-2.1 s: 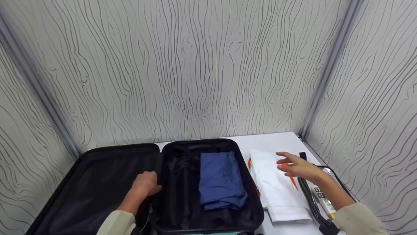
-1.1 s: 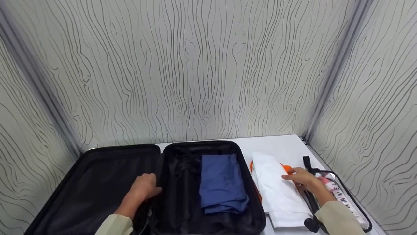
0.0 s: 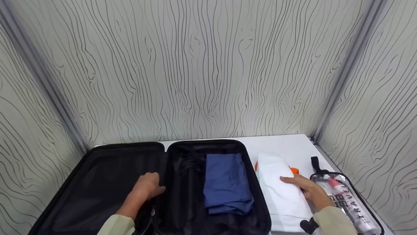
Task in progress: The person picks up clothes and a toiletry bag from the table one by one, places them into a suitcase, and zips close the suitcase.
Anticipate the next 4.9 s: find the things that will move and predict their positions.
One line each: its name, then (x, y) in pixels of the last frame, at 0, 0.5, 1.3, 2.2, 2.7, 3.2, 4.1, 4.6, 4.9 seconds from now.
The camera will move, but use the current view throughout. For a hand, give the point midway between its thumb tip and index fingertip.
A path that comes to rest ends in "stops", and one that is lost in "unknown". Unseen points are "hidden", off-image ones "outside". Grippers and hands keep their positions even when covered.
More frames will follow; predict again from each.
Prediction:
folded white garment: (283, 192) (285, 192) (293, 191) (291, 184) (290, 179) (281, 174) (250, 176) (234, 182) (229, 183)
right hand: (285, 184) (287, 180) (298, 172) (295, 167) (294, 162) (285, 158) (257, 160) (241, 166) (237, 168)

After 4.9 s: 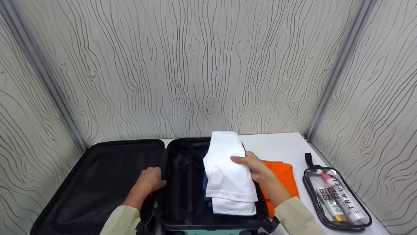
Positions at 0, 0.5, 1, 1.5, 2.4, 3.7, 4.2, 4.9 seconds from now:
right hand: (236, 162) (236, 167) (235, 168) (235, 166) (228, 178) (225, 168) (239, 162) (273, 168)

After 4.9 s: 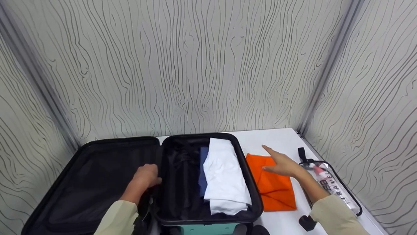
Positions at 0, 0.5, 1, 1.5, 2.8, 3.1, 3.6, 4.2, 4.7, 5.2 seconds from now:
folded orange garment: (272, 183) (272, 183) (272, 183) (272, 180) (285, 176) (287, 174) (285, 168) (280, 162) (269, 158) (262, 154)
right hand: (267, 162) (285, 171) (289, 179) (286, 182) (289, 166) (291, 162) (289, 155) (286, 149) (278, 145) (269, 143)

